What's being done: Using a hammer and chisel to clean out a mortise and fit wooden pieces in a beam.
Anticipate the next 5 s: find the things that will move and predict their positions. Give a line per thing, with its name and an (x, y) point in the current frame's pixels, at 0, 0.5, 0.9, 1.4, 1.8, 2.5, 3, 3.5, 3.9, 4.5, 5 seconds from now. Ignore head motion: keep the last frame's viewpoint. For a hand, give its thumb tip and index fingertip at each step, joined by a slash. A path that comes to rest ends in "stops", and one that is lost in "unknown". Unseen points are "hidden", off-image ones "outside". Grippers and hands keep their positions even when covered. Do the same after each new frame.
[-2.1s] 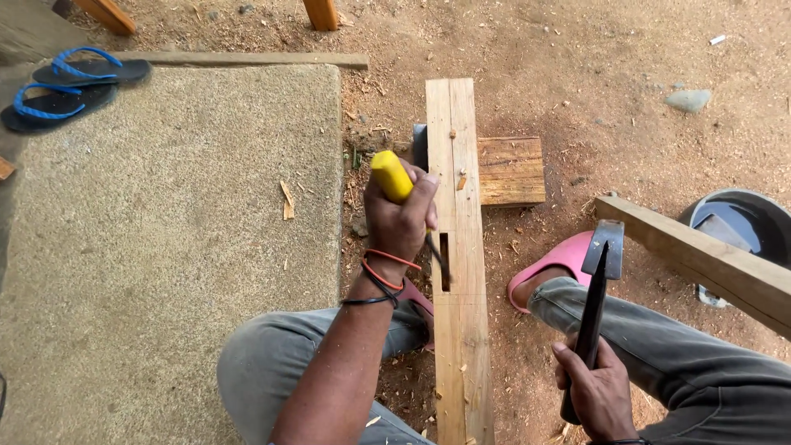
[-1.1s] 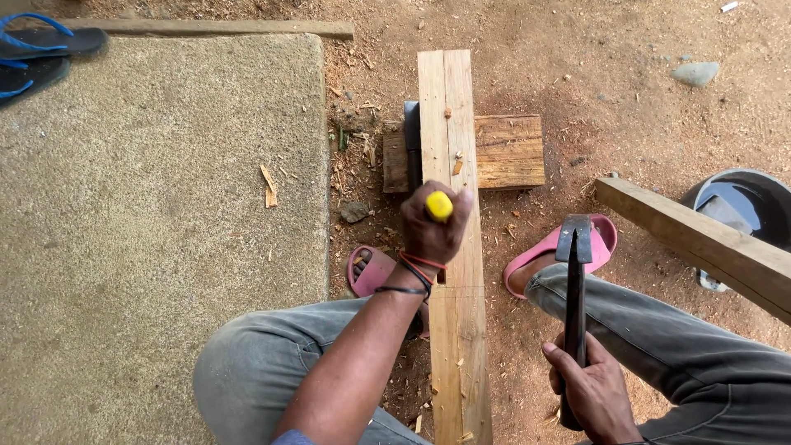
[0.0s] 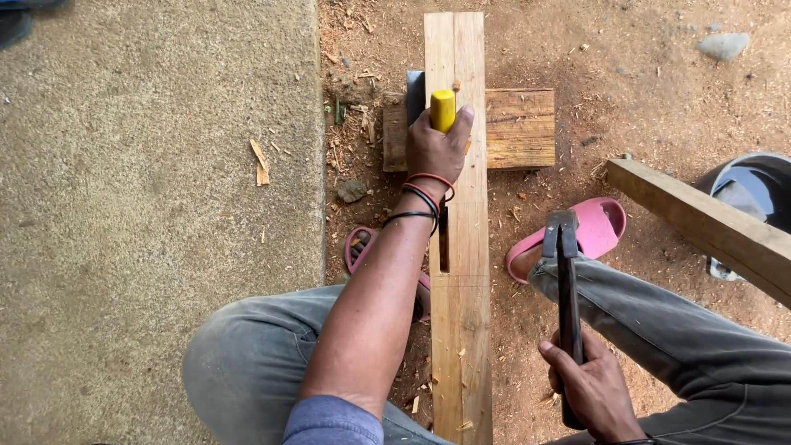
yellow-handled chisel: (442, 117) (445, 150) (438, 119) (441, 144) (442, 147) (429, 165) (441, 201) (451, 230) hidden hidden hidden
dark-handled claw hammer: (569, 311) (565, 310) (557, 311) (554, 311) (554, 310) (547, 315) (544, 314) (590, 249) (506, 280) (491, 292) (507, 292)
left hand: (469, 106)/(458, 123) (472, 136)/(462, 149) (477, 116)/(462, 138) (470, 129)/(456, 143) (469, 140)/(457, 148) (471, 161)/(459, 179) (475, 191)/(461, 206) (480, 221)/(466, 230) (481, 232)/(471, 225) (475, 232)/(465, 231) (482, 237)/(472, 238)
right hand: (545, 343)/(552, 352) (542, 344)/(549, 347) (533, 344)/(543, 352) (532, 342)/(543, 351) (534, 345)/(546, 352) (528, 347)/(540, 354) (525, 349)/(540, 352) (589, 342)/(616, 306) (543, 354)/(577, 332) (527, 358)/(559, 340) (535, 352)/(565, 339)

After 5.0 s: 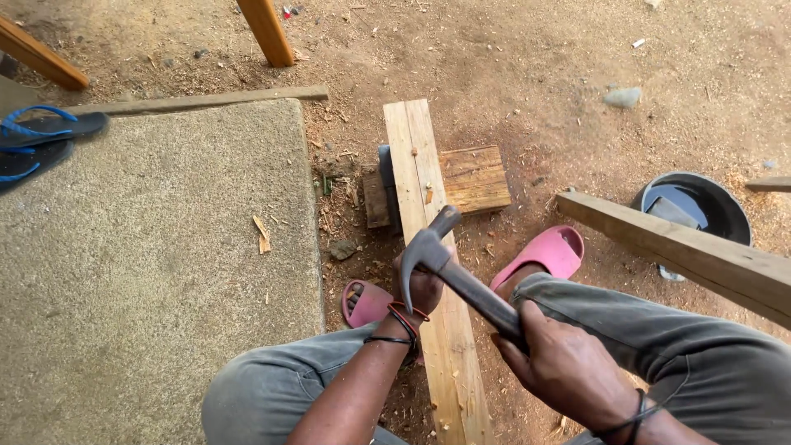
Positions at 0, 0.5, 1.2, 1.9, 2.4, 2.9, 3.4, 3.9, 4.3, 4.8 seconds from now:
yellow-handled chisel: hidden (414, 232) (409, 195) (417, 213) (426, 220) (423, 222) (423, 228) (421, 233) stops
dark-handled claw hammer: (472, 290) (542, 305) (533, 306) (534, 302) (606, 207) (684, 167) (685, 179) (561, 190) (651, 164) (671, 119)
left hand: (447, 250)/(440, 253) (431, 215)/(431, 236) (437, 195)/(427, 209) (441, 200)/(435, 214) (450, 212)/(441, 224) (447, 214)/(437, 229) (446, 219)/(436, 235) (445, 222)/(437, 235) (448, 225)/(435, 240) (446, 227)/(436, 243)
right hand: (502, 336)/(527, 323) (539, 339)/(548, 353) (534, 340)/(543, 348) (541, 339)/(555, 341) (607, 295)/(623, 287) (684, 276)/(679, 264) (663, 275)/(656, 260) (575, 290)/(600, 259) (588, 274)/(598, 258) (639, 237)/(624, 257)

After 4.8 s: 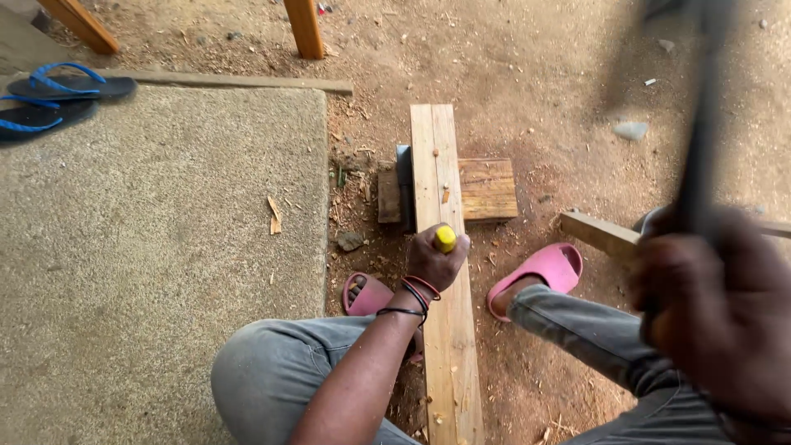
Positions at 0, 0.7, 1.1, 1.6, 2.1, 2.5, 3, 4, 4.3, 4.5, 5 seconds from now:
yellow-handled chisel: (445, 241) (444, 243) (435, 252) (435, 219) (428, 183) (434, 226) (443, 221) (444, 227) (436, 203) (429, 209) (447, 221)
dark-handled claw hammer: (701, 148) (753, 211) (502, 278) (557, 315) (543, 325) (549, 318) (545, 317) (539, 324) (537, 320) (535, 322) (539, 308)
left hand: (466, 236)/(454, 250) (467, 241)/(454, 251) (460, 259)/(447, 264) (457, 214)/(452, 228) (445, 188)/(435, 199) (458, 235)/(448, 239) (470, 228)/(463, 238) (466, 244)/(456, 248) (458, 198)/(455, 216) (456, 203)/(449, 220) (471, 215)/(460, 229)
right hand: (664, 248)/(645, 269) (640, 249)/(624, 247) (519, 334)/(534, 322) (552, 339)/(552, 355) (539, 347)/(547, 367) (550, 346)/(552, 365) (542, 341)/(546, 363) (537, 346)/(538, 366) (536, 345)/(543, 365) (532, 345)/(539, 359) (536, 334)/(547, 349)

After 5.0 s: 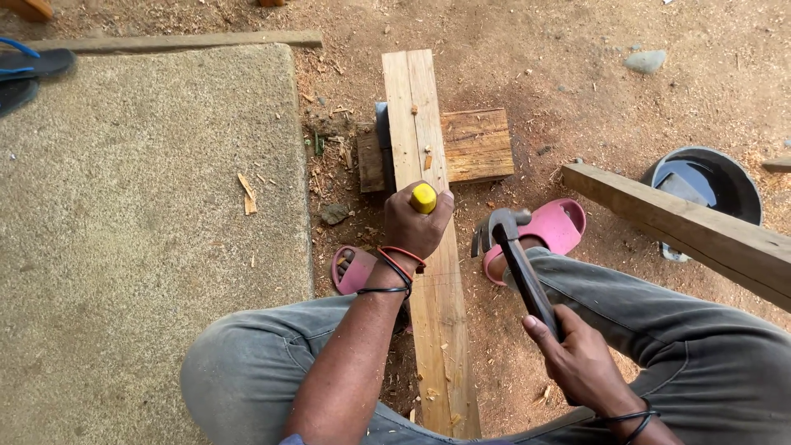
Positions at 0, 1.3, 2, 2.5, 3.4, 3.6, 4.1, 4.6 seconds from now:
yellow-handled chisel: (423, 200) hidden (443, 271) (411, 156) (433, 196) (433, 198) (433, 203) (432, 208)
dark-handled claw hammer: (529, 287) (462, 277) (503, 282) (555, 282) (543, 288) (547, 284) (666, 180) (472, 248)
left hand: (449, 191)/(438, 207) (440, 223)/(430, 228) (458, 260)/(449, 256) (430, 163)/(426, 173) (464, 198)/(456, 205) (464, 200)/(455, 206) (461, 205)/(451, 212) (455, 209)/(449, 203)
right hand: (525, 316)/(538, 329) (495, 319)/(519, 305) (510, 334)/(534, 327) (547, 314)/(554, 334) (538, 323)/(550, 338) (541, 324)/(551, 332) (637, 275)/(641, 278) (498, 308)/(526, 286)

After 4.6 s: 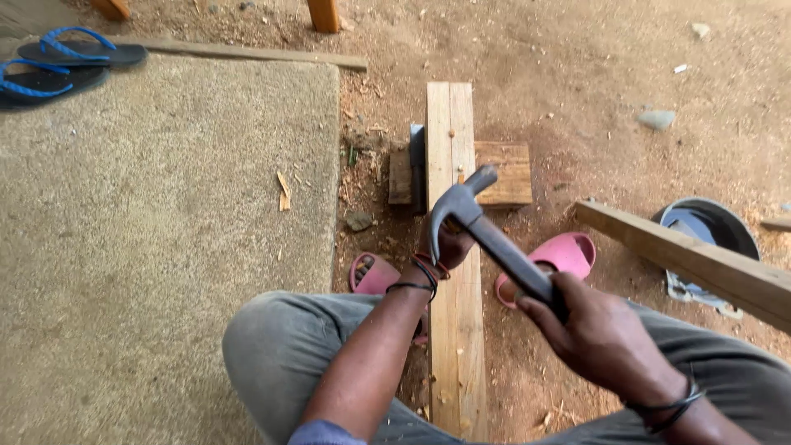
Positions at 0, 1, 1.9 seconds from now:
yellow-handled chisel: (461, 217) (458, 226) (451, 171)
dark-handled claw hammer: (502, 250) (568, 216) (550, 302)
left hand: (481, 221)/(475, 216) (480, 231)/(473, 233) (474, 170)/(466, 186)
right hand: (523, 306)/(550, 290) (559, 283)/(585, 273) (552, 333)/(557, 352)

